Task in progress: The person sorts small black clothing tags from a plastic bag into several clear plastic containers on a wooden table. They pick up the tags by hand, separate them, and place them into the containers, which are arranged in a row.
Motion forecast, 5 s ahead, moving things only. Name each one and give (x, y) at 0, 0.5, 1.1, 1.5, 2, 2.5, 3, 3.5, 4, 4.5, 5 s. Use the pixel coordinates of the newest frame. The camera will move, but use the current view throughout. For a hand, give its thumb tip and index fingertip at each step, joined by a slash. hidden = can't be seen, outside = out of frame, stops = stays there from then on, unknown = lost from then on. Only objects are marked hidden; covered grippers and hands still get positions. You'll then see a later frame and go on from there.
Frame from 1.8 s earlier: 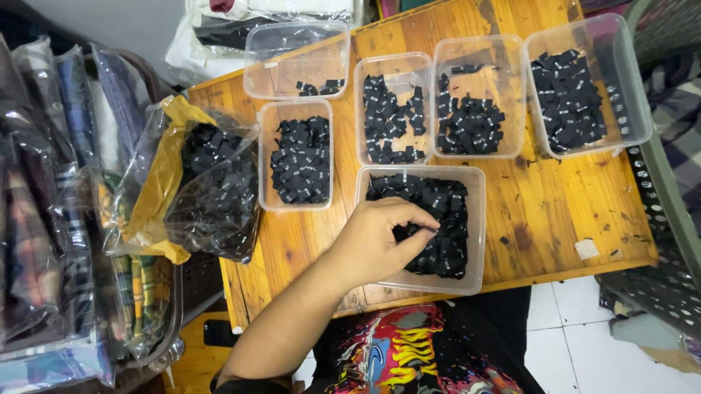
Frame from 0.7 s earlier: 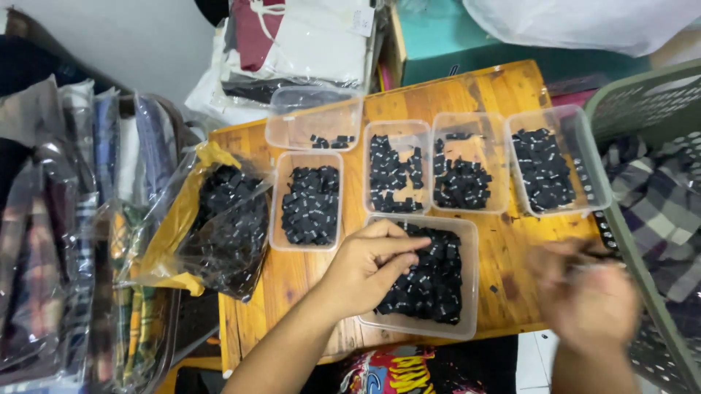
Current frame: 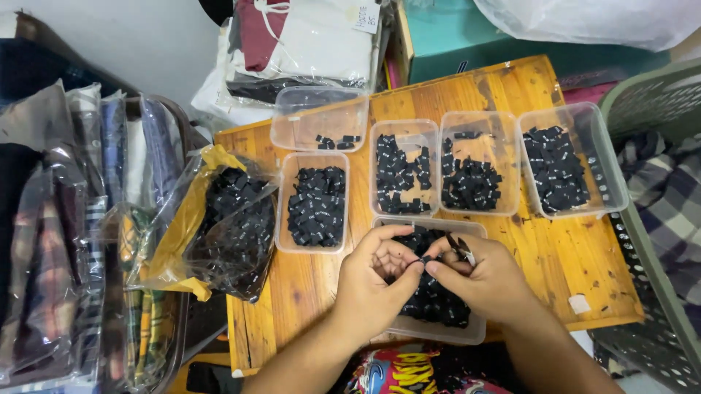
black thread snips: (462, 252) (453, 235) (425, 278) (420, 277) (417, 276) (455, 264) (439, 286) (456, 263) (464, 269) (473, 270) (454, 270)
small black clothing tag: (425, 260) (414, 255) (412, 262) (411, 264) (409, 266) (415, 283) (406, 305) (412, 276) (417, 288) (421, 275) (413, 275)
left hand: (421, 266)/(414, 232) (410, 260)/(412, 256) (406, 262)/(408, 266) (407, 265)/(409, 269) (404, 267)/(407, 271) (421, 289)/(401, 241) (410, 318)/(399, 224) (418, 292)/(414, 261) (419, 305)/(407, 249) (423, 306)/(417, 266) (409, 280)/(410, 274)
right hand: (431, 265)/(431, 265) (451, 253)/(429, 242) (431, 284)/(413, 295) (424, 283)/(416, 301) (421, 282)/(416, 302) (433, 280)/(424, 276) (412, 304)/(414, 304) (423, 273)/(427, 279) (432, 280)/(424, 281) (436, 276)/(432, 273) (437, 276)/(421, 273)

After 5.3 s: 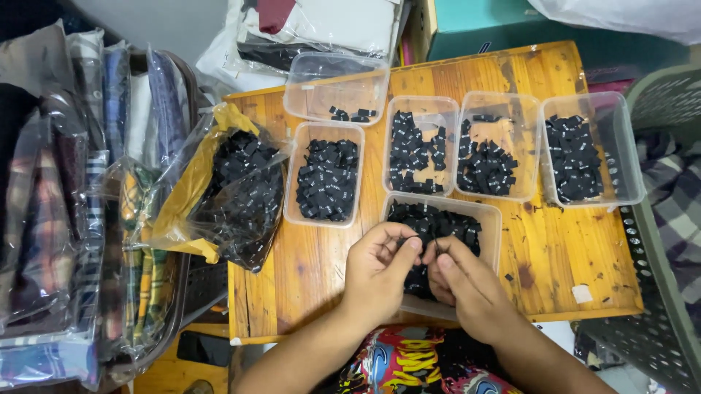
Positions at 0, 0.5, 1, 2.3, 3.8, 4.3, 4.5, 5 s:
black thread snips: (456, 251) (429, 255) (431, 257) (438, 254) (529, 227) (431, 249) (428, 250) (421, 254)
left hand: (417, 241)/(419, 239) (416, 245)/(419, 245) (419, 247)/(421, 247) (423, 245)/(423, 241) (279, 196)/(284, 189) (325, 211)/(336, 210) (349, 218)/(364, 220) (350, 217)/(365, 221)
right hand: (441, 257)/(423, 267) (430, 265)/(420, 272) (433, 268)/(424, 277) (441, 259)/(435, 277) (492, 228)/(499, 228) (416, 258)/(410, 233) (408, 258)/(402, 241) (401, 256)/(399, 249)

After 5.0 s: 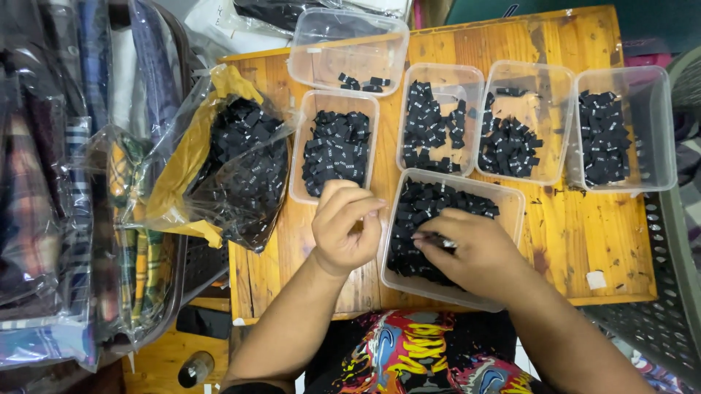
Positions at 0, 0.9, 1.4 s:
black thread snips: (441, 242) (478, 218) (492, 225)
small black clothing tag: (415, 240) (424, 228) (435, 235)
left hand: (370, 202)/(386, 207) (423, 239)/(422, 214) (438, 246)/(439, 224)
right hand: (420, 243)/(417, 235) (443, 231)/(435, 225) (449, 234)/(444, 237)

